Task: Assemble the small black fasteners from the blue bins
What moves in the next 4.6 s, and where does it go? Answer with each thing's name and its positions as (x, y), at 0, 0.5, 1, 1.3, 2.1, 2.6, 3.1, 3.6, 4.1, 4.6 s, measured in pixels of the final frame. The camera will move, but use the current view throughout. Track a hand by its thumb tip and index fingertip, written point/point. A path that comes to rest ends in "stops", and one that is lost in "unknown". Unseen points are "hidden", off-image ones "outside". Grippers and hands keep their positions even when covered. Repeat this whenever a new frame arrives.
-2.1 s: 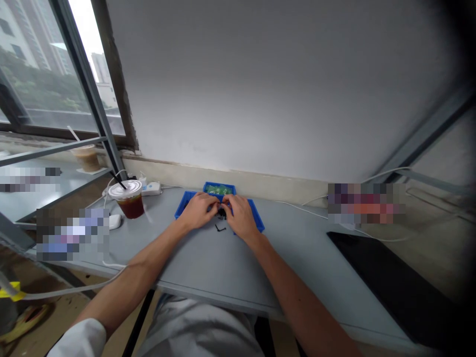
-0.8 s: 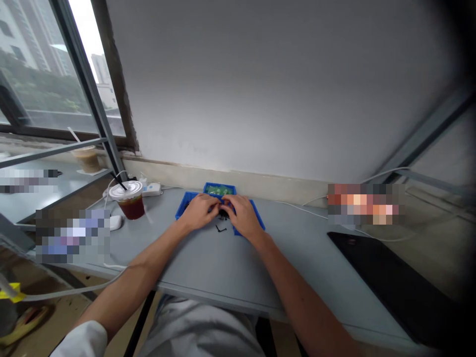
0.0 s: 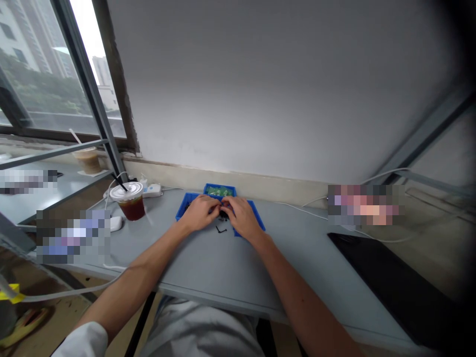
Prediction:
small black screw fastener: (222, 204) (232, 199) hidden hidden hidden hidden hidden hidden hidden hidden
small black screw: (217, 229) (217, 229) (217, 229) (218, 227) (222, 205) stops
left hand: (220, 207)/(220, 212) (222, 207)/(226, 205) (214, 226)/(217, 229) (215, 226)/(216, 228) (220, 207)/(221, 208) (221, 207)/(222, 212) (220, 206)/(221, 210) (220, 204)/(221, 207) (217, 207)/(219, 209) (218, 208)/(220, 212)
right hand: (223, 206)/(221, 206) (236, 197)/(232, 201) (248, 197)/(245, 202) (242, 198)/(239, 202) (225, 206)/(221, 209) (227, 205)/(222, 204) (226, 205)/(223, 207) (225, 202)/(223, 204) (225, 206)/(221, 203) (223, 206)/(220, 205)

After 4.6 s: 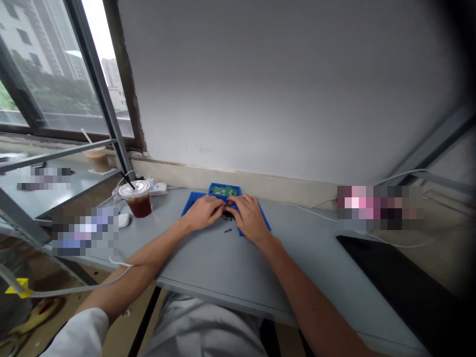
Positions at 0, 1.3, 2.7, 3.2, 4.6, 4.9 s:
small black screw: (228, 231) (228, 231) (228, 231) (228, 231) (226, 208) (226, 208)
left hand: (224, 207)/(225, 211) (225, 211)/(225, 214) (229, 229)/(226, 225) (228, 232)/(225, 230) (224, 211)/(221, 215) (225, 212)/(223, 217)
right hand: (229, 206)/(226, 204) (228, 207)/(226, 208) (250, 196)/(254, 207) (234, 205)/(236, 211) (231, 207)/(228, 210) (231, 207)/(228, 210)

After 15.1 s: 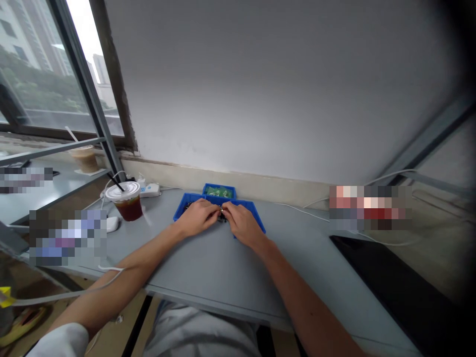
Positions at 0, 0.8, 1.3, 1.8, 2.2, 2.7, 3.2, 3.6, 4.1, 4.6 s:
small black screw: (221, 209) (222, 209) (227, 205) (243, 197) hidden hidden hidden hidden hidden hidden
left hand: (219, 213)/(220, 217) (220, 214)/(223, 216) (221, 211)/(224, 208) (216, 207)/(219, 205) (192, 184)/(197, 182) (202, 192)/(207, 191) (205, 194)/(209, 189) (217, 210)/(221, 206) (215, 209)/(218, 210) (215, 209)/(217, 211)
right hand: (224, 211)/(221, 213) (224, 211)/(224, 218) (231, 206)/(227, 206) (243, 197)/(240, 197) (201, 204)/(199, 201) (206, 217)/(206, 217) (215, 205)/(211, 206) (220, 208)/(216, 209) stops

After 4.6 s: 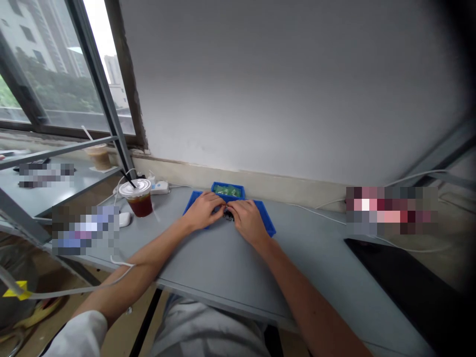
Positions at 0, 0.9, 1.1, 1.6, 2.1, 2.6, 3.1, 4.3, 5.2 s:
left hand: (224, 208)/(226, 210) (225, 208)/(224, 212) (225, 208)/(223, 212) (223, 207)/(223, 212) (224, 209)/(225, 212) (225, 210)/(225, 213) (225, 209)/(226, 212) (210, 199)/(206, 201) (210, 202)/(210, 203)
right hand: (229, 207)/(224, 210) (229, 207)/(226, 210) (229, 206)/(226, 209) (230, 207)/(226, 209) (229, 207)/(225, 210) (229, 208)/(226, 213) (230, 208)/(227, 214) (220, 224)/(213, 214) (221, 210)/(219, 210)

